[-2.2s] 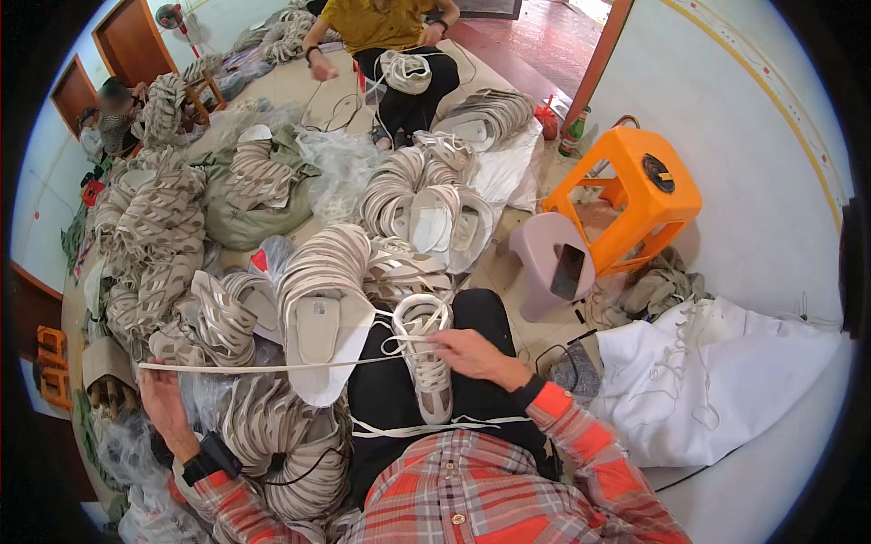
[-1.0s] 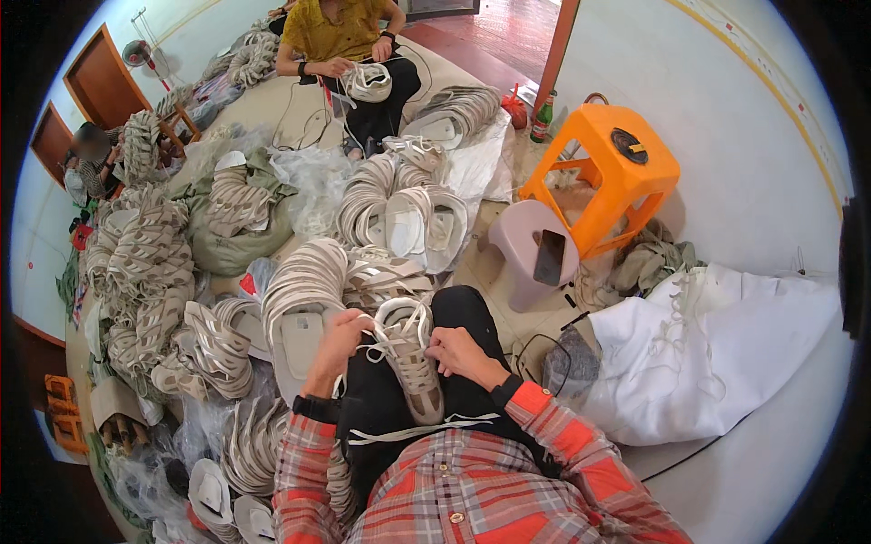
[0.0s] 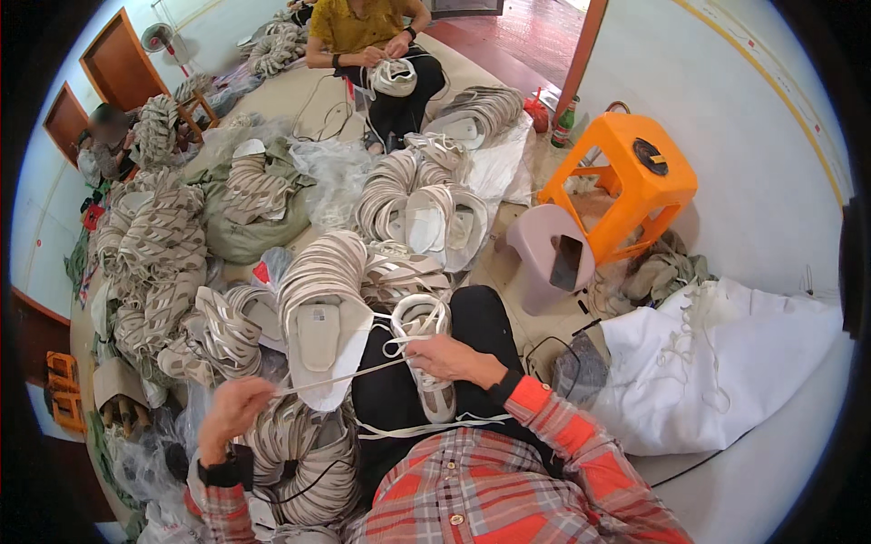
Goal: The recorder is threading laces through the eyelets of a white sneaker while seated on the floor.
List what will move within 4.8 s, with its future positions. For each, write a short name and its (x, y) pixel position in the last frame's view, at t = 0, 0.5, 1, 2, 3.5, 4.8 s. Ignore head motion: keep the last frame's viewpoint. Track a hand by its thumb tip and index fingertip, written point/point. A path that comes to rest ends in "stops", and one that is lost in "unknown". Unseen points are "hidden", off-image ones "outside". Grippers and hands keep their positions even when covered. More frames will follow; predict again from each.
flat white shoelace: (357, 373) (327, 423) (400, 349) (407, 343) (522, 306) (422, 344)
left hand: (270, 398)/(270, 393) (218, 408)/(222, 404) (384, 361)/(387, 362) (404, 353)/(400, 360) (436, 347)/(439, 332) (398, 346)/(400, 341)
right hand: (417, 358)/(417, 355) (402, 436)/(407, 427) (426, 380)/(425, 375) (423, 347)/(419, 347) (674, 232)/(667, 234) (455, 343)/(454, 333)

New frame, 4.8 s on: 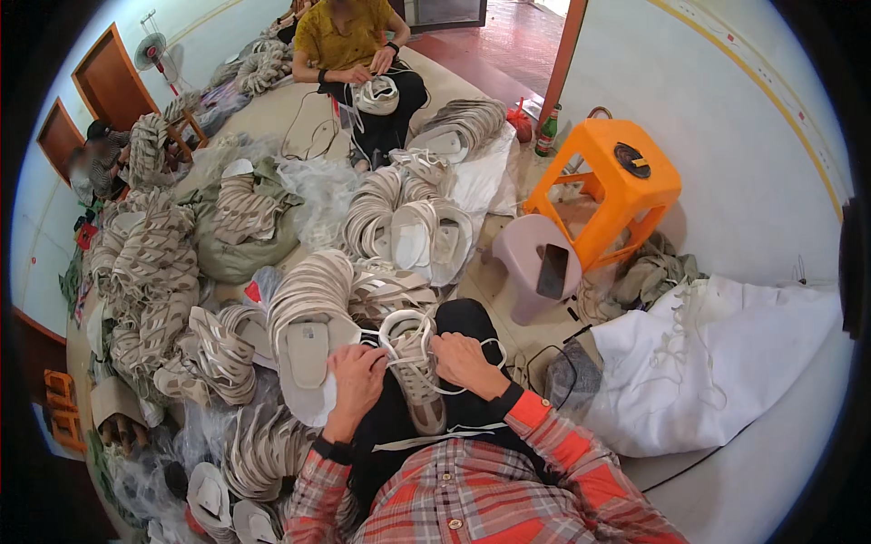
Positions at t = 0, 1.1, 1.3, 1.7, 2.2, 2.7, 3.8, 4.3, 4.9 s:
left hand: (385, 362)/(387, 357) (388, 343)/(391, 348) (339, 342)/(343, 345) (359, 363)/(360, 362) (290, 370)/(295, 374) (345, 349)/(344, 343) (394, 368)/(395, 359) (404, 358)/(403, 350) (379, 351)/(374, 349)
right hand: (441, 357)/(439, 347) (448, 363)/(452, 361) (449, 387)/(455, 383) (457, 375)/(464, 371) (447, 361)/(456, 356) (458, 363)/(464, 361) (434, 351)/(441, 361) (438, 361)/(441, 365) (433, 349)/(434, 355)

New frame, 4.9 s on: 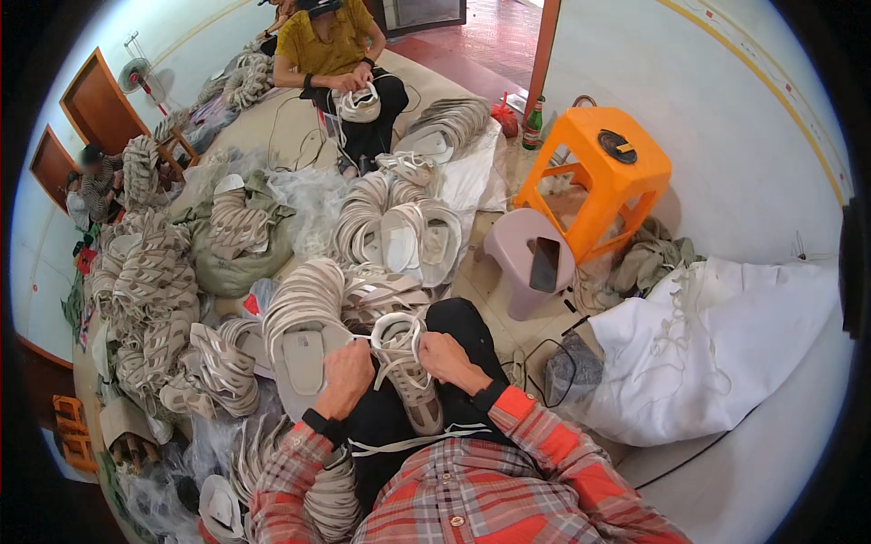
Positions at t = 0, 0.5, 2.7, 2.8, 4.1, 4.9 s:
white and beige sneaker upper: (408, 374) (413, 375) (382, 285) stops
white and beige sneaker upper: hidden hidden (345, 377) (345, 383) (397, 382) (392, 390)
nested stack of unlaced shoe uppers: (305, 329) (305, 329) (305, 320) (307, 316) (299, 347) (311, 342)
left hand: (372, 355)/(367, 354) (404, 353)/(401, 357) (298, 368)/(280, 357) (297, 366)/(282, 356) (374, 358)/(392, 355) (357, 385)/(347, 374)
right hand: (425, 350)/(427, 355) (416, 369)/(419, 364) (329, 368)/(328, 359) (323, 372)/(323, 362) (405, 320)/(406, 319) (396, 331)/(390, 315)

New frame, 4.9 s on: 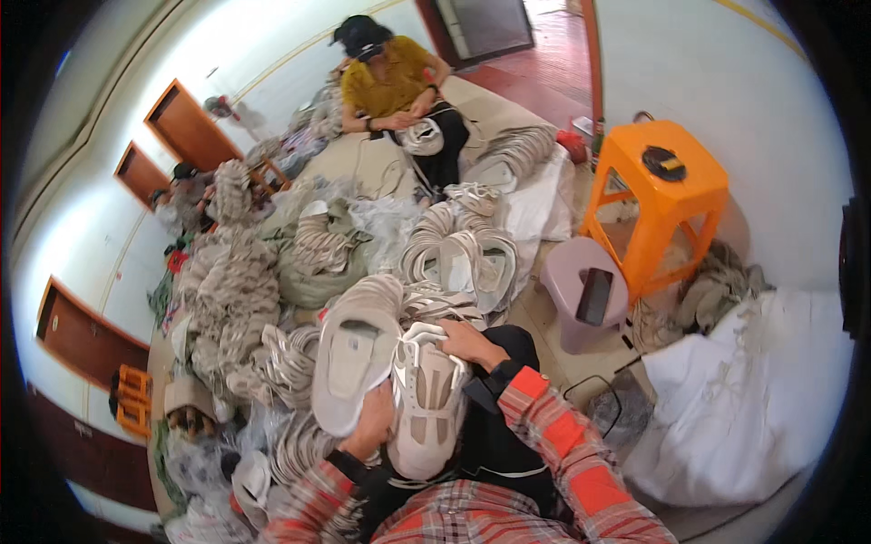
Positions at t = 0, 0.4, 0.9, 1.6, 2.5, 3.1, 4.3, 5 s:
white and beige sneaker upper: (438, 303) (438, 303) (438, 303) (438, 303) (438, 303) (438, 304) (466, 279) (460, 274)
white and beige sneaker upper: (426, 401) (422, 393) (424, 391) (429, 385) (432, 380) stops
nested stack of unlaced shoe uppers: (358, 347) (370, 345) (370, 345) (370, 345) (370, 345) (370, 345) (422, 341) (394, 331)
nested stack of laced shoe uppers: (442, 313) (442, 313) (442, 313) (442, 313) (442, 313) (444, 322) (474, 310) (474, 310)
left hand: (387, 389)/(382, 379) (394, 377)/(402, 387) (439, 342)/(436, 336) (439, 361)/(443, 342) (456, 370)/(446, 346) (326, 337)/(326, 340) (399, 322)/(403, 323) (457, 387)/(427, 346)
right hand: (429, 346)/(429, 332) (439, 336)/(442, 330) (452, 348)/(447, 328) (472, 360)/(476, 353) (463, 361)/(462, 351) (440, 305)/(456, 286) (482, 324)/(505, 288) (486, 323)/(503, 288)

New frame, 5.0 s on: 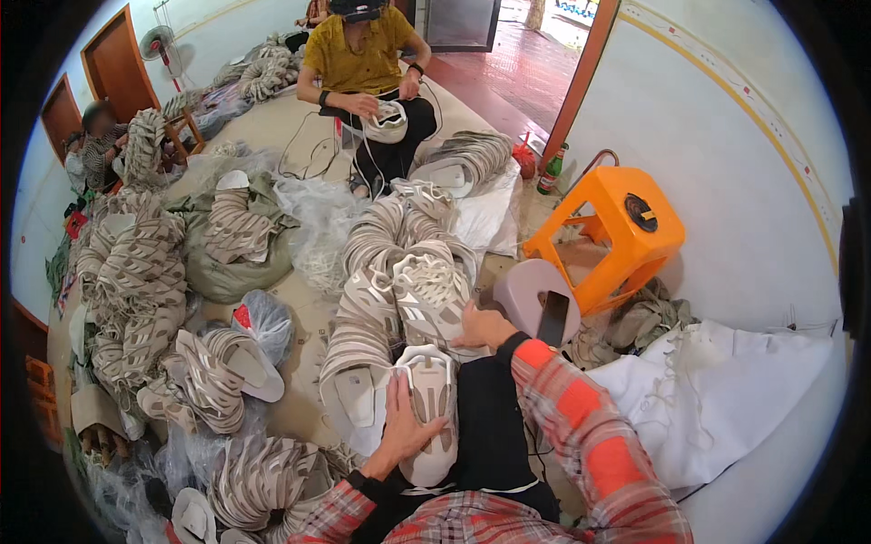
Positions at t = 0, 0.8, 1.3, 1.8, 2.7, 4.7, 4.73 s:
flat white shoelace: hidden (496, 487) (521, 431) (551, 418) (497, 499) (418, 420) (418, 419)
left hand: (442, 419)/(402, 375) (419, 430)/(384, 386) (515, 445)/(525, 425) (456, 504)/(470, 502) (118, 445)/(120, 440) (416, 425)/(411, 411) (416, 425)/(411, 411)
right hand: (458, 346)/(471, 308) (515, 483)/(516, 476) (527, 438)/(522, 440) (641, 293)/(633, 278) (714, 365)/(715, 362) (439, 429)/(426, 421) (438, 430)/(424, 422)

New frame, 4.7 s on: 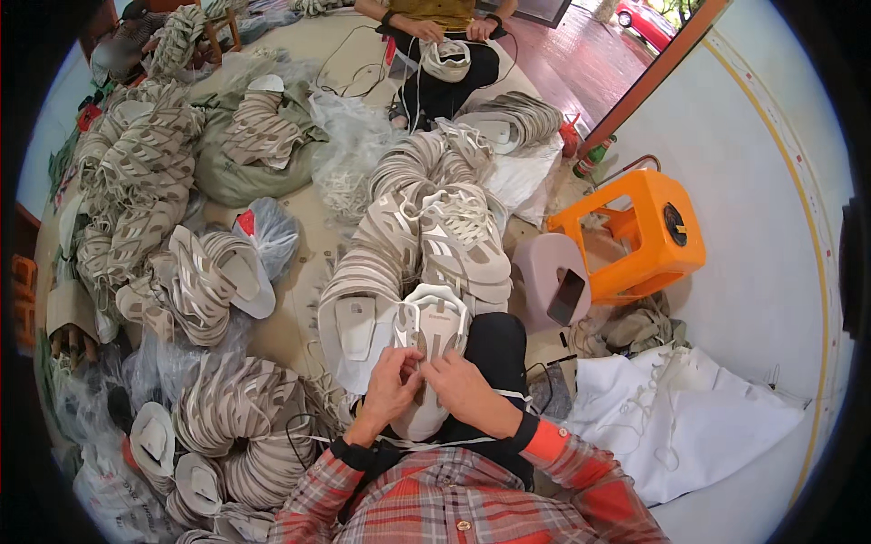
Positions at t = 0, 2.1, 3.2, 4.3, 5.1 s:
white and beige sneaker upper: (427, 359) (465, 379) (465, 379) (465, 379) (439, 360)
flat white shoelace: (425, 367) (474, 390) (483, 373) (470, 372) (619, 167)
right hand: (443, 383)/(432, 371) (653, 367)/(648, 358) (538, 322)/(526, 318) (483, 365)/(477, 357) (688, 297)/(665, 290)

